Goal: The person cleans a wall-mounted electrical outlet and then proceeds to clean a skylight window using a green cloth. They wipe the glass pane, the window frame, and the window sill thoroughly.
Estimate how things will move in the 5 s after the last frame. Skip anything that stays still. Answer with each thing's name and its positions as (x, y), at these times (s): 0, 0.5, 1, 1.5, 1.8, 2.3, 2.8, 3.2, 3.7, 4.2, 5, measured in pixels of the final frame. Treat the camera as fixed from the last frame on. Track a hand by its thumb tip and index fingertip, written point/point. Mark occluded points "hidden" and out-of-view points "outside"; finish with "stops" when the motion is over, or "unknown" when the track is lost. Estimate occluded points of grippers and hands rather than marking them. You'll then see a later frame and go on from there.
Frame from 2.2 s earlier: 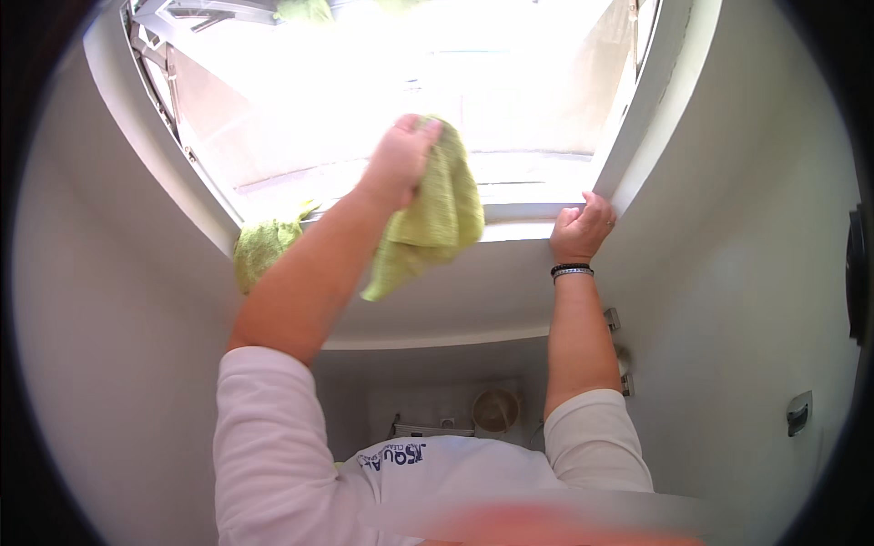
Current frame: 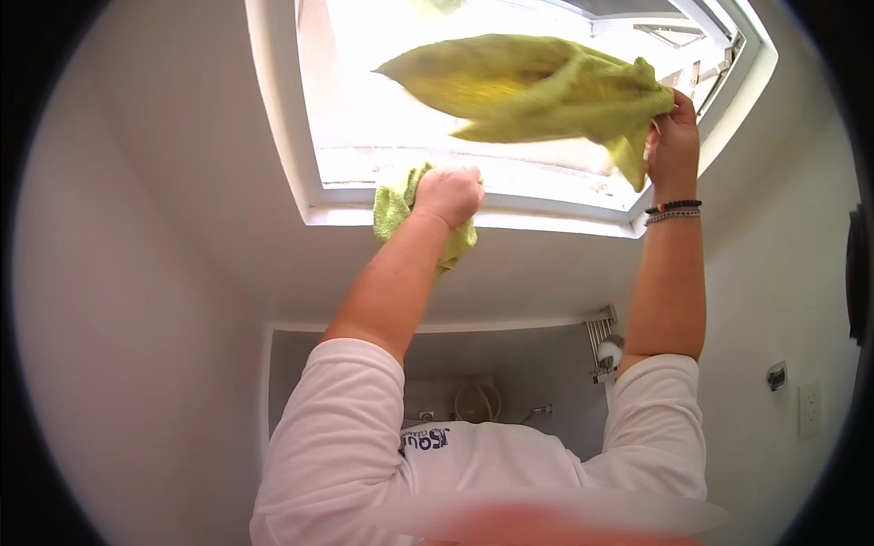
green microfiber cloth: (410, 218) (415, 221) (411, 226) (367, 227) (352, 233) (385, 243) (422, 302) (551, 290) (513, 209) (422, 236) (436, 240)
green microfiber cloth: (539, 93) (581, 237) (583, 228) (584, 226) (579, 227) (599, 217) stops
left hand: (476, 186)/(471, 187) (469, 184)/(464, 183) (462, 183)/(461, 181) (404, 183)/(392, 188) (372, 168)/(367, 176) (336, 140)/(362, 140) (373, 209)/(391, 204) (413, 243)/(402, 236) (400, 235)/(397, 211) (402, 235)/(403, 212) (397, 240)/(396, 214)
right hand: (640, 100)/(642, 88) (584, 174)/(586, 162) (571, 198)/(583, 185) (574, 203)/(584, 188) (572, 204)/(582, 188) (542, 221)/(555, 204) (445, 328)/(433, 315) (566, 217)/(565, 221) (522, 142)/(512, 134) (339, 181)/(335, 180) (370, 183)/(373, 185)

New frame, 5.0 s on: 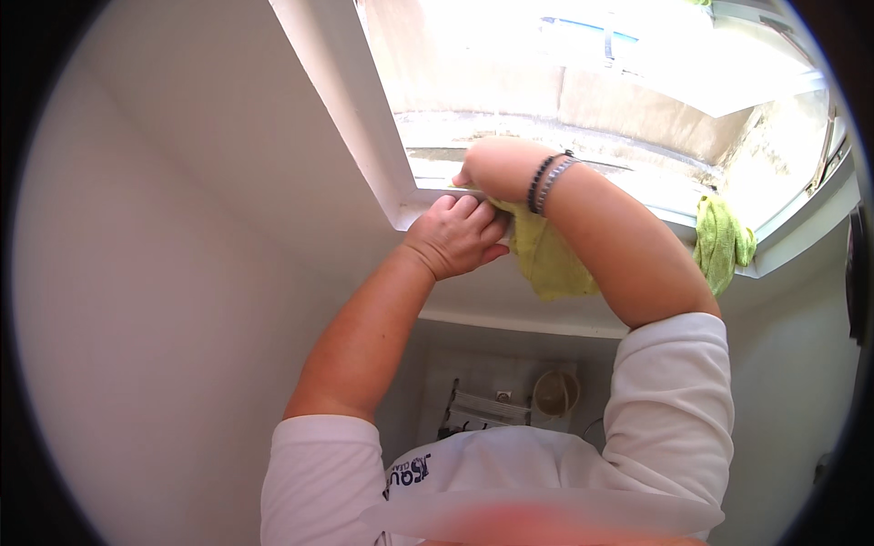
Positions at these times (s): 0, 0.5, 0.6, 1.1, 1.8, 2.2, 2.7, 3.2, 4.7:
green microfiber cloth: (546, 255) (541, 253) (547, 251) (541, 244) (569, 251) (563, 250) (560, 240) (513, 223) (504, 252)
left hand: (500, 248)/(500, 218) (498, 243)/(497, 220) (499, 244)/(499, 220) (499, 244)/(499, 220) (510, 246)/(507, 219) (502, 243)/(498, 215) (503, 241)/(500, 215) (482, 230)/(482, 221) (479, 242)/(484, 214)
right hand: (469, 180)/(473, 180) (458, 178)/(451, 179) (464, 177)/(457, 175) (456, 178)/(465, 166) (515, 182)/(526, 172) (546, 182)/(557, 176) (493, 179)/(504, 169) (466, 133)/(475, 136) (434, 185)/(432, 186)

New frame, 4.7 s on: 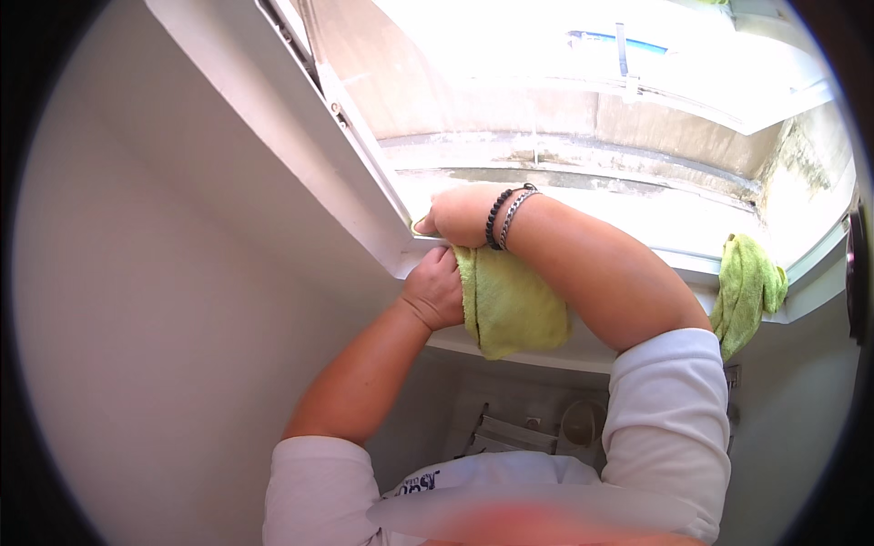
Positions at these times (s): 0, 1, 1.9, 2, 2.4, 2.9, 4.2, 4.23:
green microfiber cloth: (508, 300) (503, 290) (504, 307) (501, 308) (501, 307) (508, 307) (585, 306) (583, 302)
left hand: (484, 289)/(489, 260) (478, 298)/(487, 270) (484, 294)/(491, 261) (483, 295)/(490, 262) (482, 299)/(488, 265) (487, 299)/(493, 264) (512, 294)/(500, 270) (512, 293)/(500, 270)
right hand: (435, 233)/(436, 232) (434, 185)/(426, 177) (435, 241)/(425, 240) (438, 236)/(425, 240) (445, 238)/(438, 238) (451, 237)/(445, 239) (540, 238)/(534, 232) (525, 236)/(518, 231)

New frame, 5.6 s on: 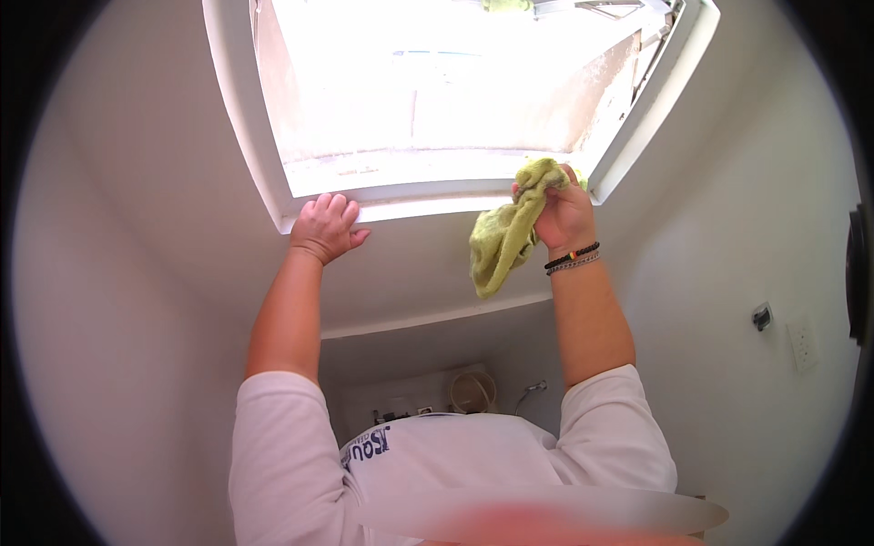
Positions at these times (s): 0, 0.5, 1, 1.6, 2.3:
green microfiber cloth: (511, 228) (474, 324) (352, 298) (488, 199) (322, 221)
green microfiber cloth: (580, 182) (580, 182) (580, 182) (545, 197) (543, 196)
left hand: (360, 231)/(349, 207) (447, 309)/(452, 294) (314, 230)/(333, 221) (518, 177)/(501, 174) (341, 202)/(330, 200)
right hand: (548, 172)/(552, 171) (532, 189)/(532, 193) (526, 179)/(536, 162) (548, 192)/(554, 176) (548, 187)/(553, 170)

